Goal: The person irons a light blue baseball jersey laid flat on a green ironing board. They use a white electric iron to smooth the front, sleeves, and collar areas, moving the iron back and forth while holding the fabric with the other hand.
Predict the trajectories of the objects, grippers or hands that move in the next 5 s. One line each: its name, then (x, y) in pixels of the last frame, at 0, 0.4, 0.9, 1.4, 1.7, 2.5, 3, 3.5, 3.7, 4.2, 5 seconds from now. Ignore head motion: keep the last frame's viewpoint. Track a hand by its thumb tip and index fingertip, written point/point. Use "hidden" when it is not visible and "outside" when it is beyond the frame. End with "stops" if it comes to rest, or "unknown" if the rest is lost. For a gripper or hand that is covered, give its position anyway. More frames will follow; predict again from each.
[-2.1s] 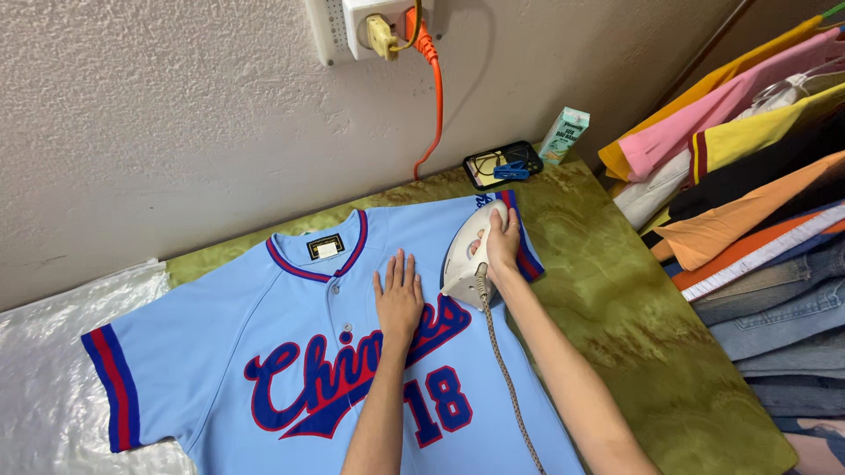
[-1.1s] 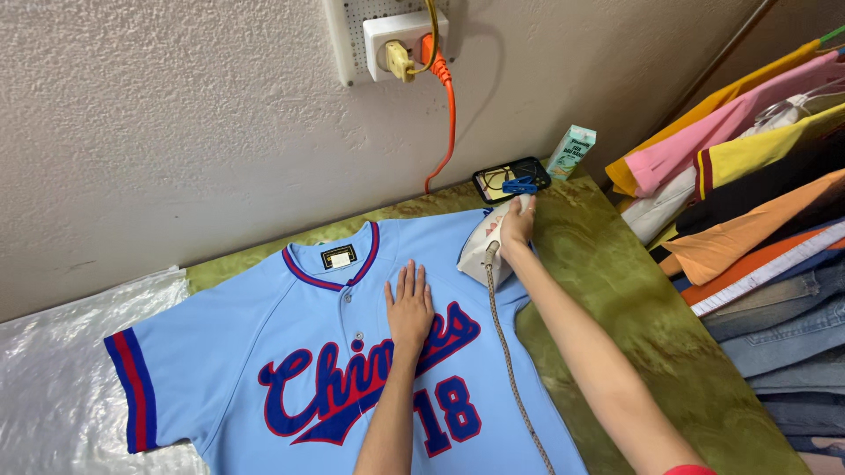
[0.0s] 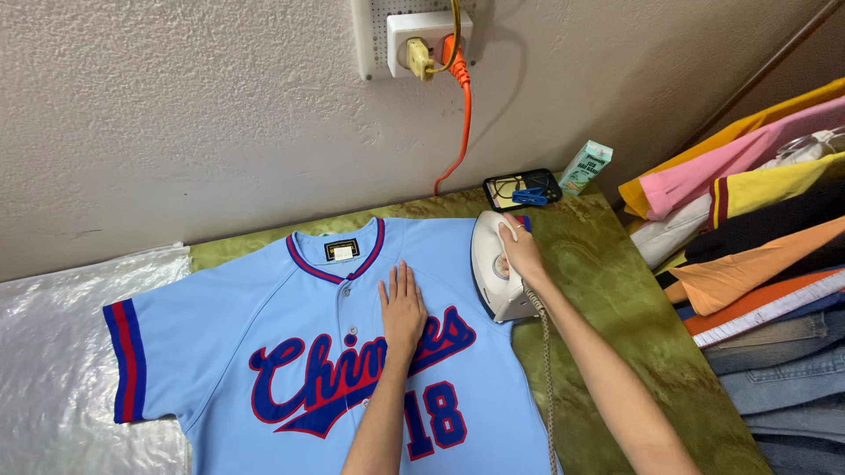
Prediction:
white electric iron: (500, 268) (440, 271) (474, 270) (481, 288) (506, 270) (417, 403) (426, 397) (436, 348) (443, 374) outside outside
left hand: (416, 289)/(409, 267) (409, 293)/(404, 270) (420, 288)/(413, 267) (417, 292)/(415, 270) (418, 291)/(416, 268) (355, 401)/(352, 374) (355, 403)/(351, 374) (354, 402)/(350, 373) (355, 403)/(351, 375) (379, 459)/(368, 428) outside
right hand: (502, 227)/(504, 219) (430, 230)/(429, 220) (475, 229)/(478, 220) (510, 245)/(525, 243) (531, 223)/(555, 228) (411, 366)/(412, 343) (413, 366)/(416, 339) (431, 309)/(437, 292) (427, 341)/(432, 318) (451, 442)/(451, 410) outside

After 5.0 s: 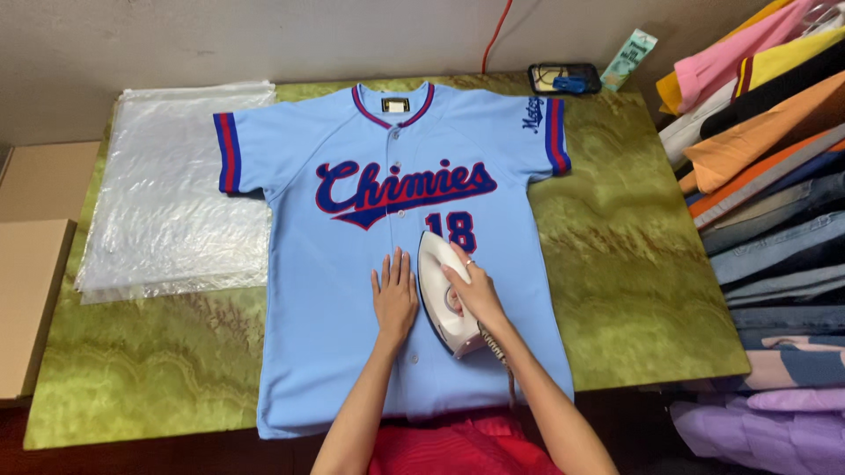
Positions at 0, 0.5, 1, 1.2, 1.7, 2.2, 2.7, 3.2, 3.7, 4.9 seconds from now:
white electric iron: (449, 294) (525, 298) (461, 336) (496, 341) (513, 363) (504, 398) (542, 429) (415, 404) (346, 402) (336, 358)
left hand: (411, 275)/(407, 254) (414, 274)/(409, 253) (415, 312)/(412, 289) (416, 313)/(414, 290) (419, 329)/(416, 306) (422, 351)/(419, 328) (431, 355)/(421, 333) (436, 411)/(420, 411) (361, 402)/(354, 402) (354, 352)/(350, 355)
right hand: (444, 269)/(452, 247) (529, 267)/(545, 252) (459, 311)/(469, 284) (494, 317)/(504, 292) (503, 346)/(513, 313) (499, 380)/(503, 348) (539, 393)/(550, 365) (438, 373)/(424, 362) (393, 366)/(397, 343) (394, 327)/(391, 298)

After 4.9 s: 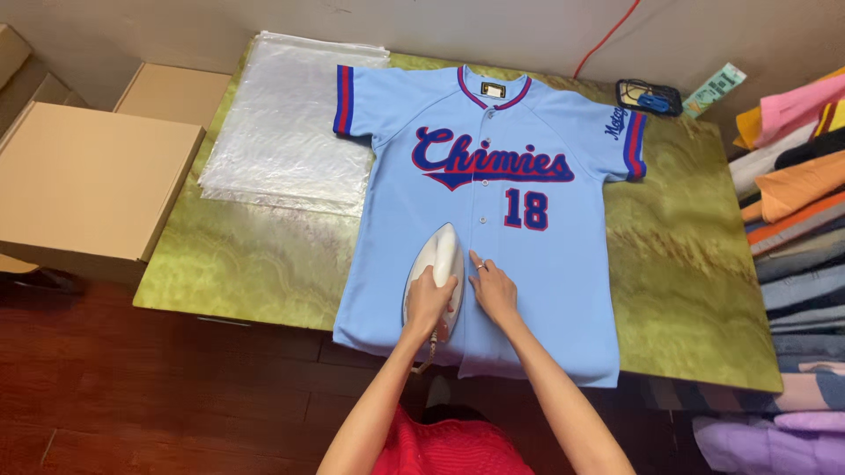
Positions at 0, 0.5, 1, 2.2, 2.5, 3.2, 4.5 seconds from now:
white electric iron: (434, 284) (394, 271) (442, 249) (412, 207) (394, 197) (421, 180) (415, 140)
left hand: (454, 280)/(445, 285) (402, 268)/(393, 274) (460, 244)/(450, 250) (423, 198)/(418, 208) (410, 190)/(405, 200) (432, 169)/(423, 180) (424, 118)/(407, 136)
right hand: (472, 279)/(473, 255) (470, 271)/(469, 244) (469, 277)/(469, 239) (464, 211)/(465, 194) (466, 209)/(466, 195) (484, 189)/(481, 173) (478, 160)/(480, 152)

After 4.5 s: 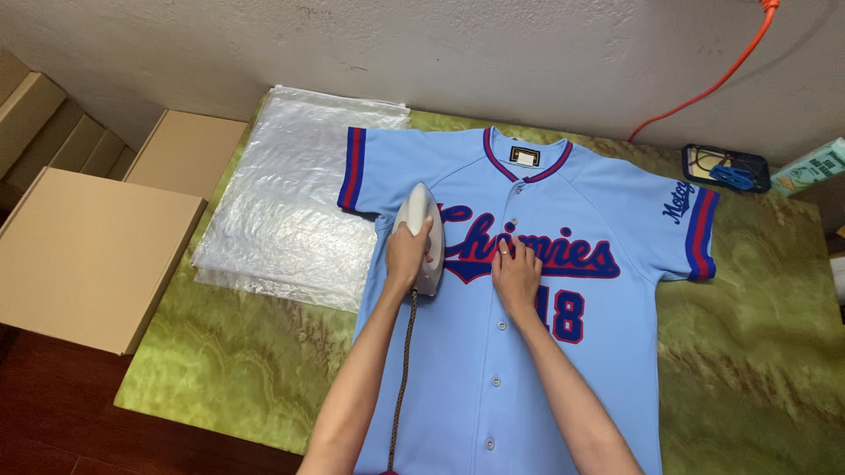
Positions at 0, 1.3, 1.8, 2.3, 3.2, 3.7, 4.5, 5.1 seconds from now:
white electric iron: (419, 240) (459, 233) (466, 202) (478, 229) (462, 234) (422, 235) (441, 250) (406, 262)
left hand: (429, 220)/(411, 231) (477, 210)/(458, 225) (484, 182)/(463, 194) (506, 209)/(478, 220) (480, 212)/(460, 225) (436, 210)/(422, 229) (457, 228)/(440, 240) (426, 234)/(409, 248)
right hand: (497, 253)/(501, 242) (504, 247)/(513, 228) (504, 245)/(513, 224) (505, 247)/(511, 227) stops

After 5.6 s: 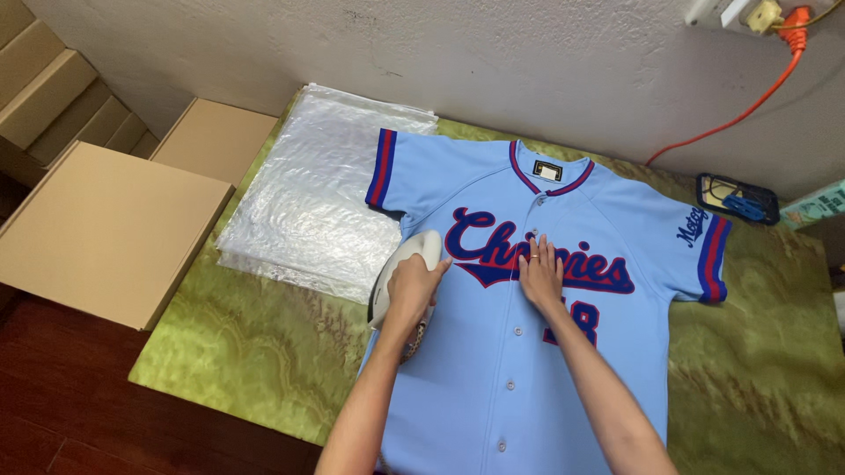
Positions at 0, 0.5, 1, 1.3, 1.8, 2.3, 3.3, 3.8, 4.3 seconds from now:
white electric iron: (405, 288) (434, 311) (420, 304) (410, 347) (453, 401) (400, 452) outside outside outside
left hand: (446, 258)/(425, 274) (449, 295)/(438, 312) (433, 286)/(419, 294) (426, 333)/(413, 340) (474, 391)/(454, 398) (422, 439)/(412, 449) outside outside outside
right hand: (522, 258)/(532, 241) (484, 306)/(501, 280) (474, 312)/(498, 282) (486, 315)/(501, 290) (488, 414)/(500, 382) (484, 442)/(498, 408) outside/(495, 436) (506, 452)/(513, 423) (476, 471)/(498, 429)

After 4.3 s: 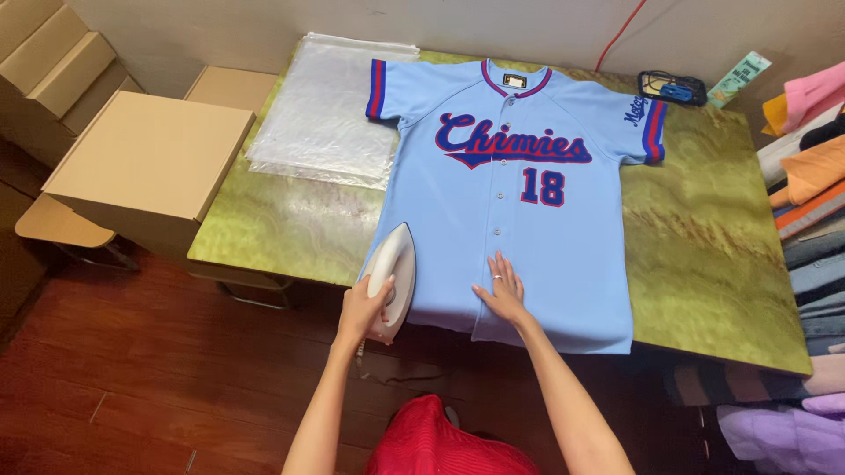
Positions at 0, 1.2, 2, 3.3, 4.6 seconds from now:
white electric iron: (389, 282) (421, 218) (421, 186) (412, 66) (430, 55)
left hand: (398, 282)/(387, 299) (442, 203)/(428, 221) (438, 172)/(426, 188) (427, 56)/(410, 63) (441, 42)/(428, 56)
right hand: (473, 287)/(488, 259) (488, 254)/(493, 253) (490, 238)/(493, 223) (459, 99)/(458, 92) (451, 81)/(465, 72)

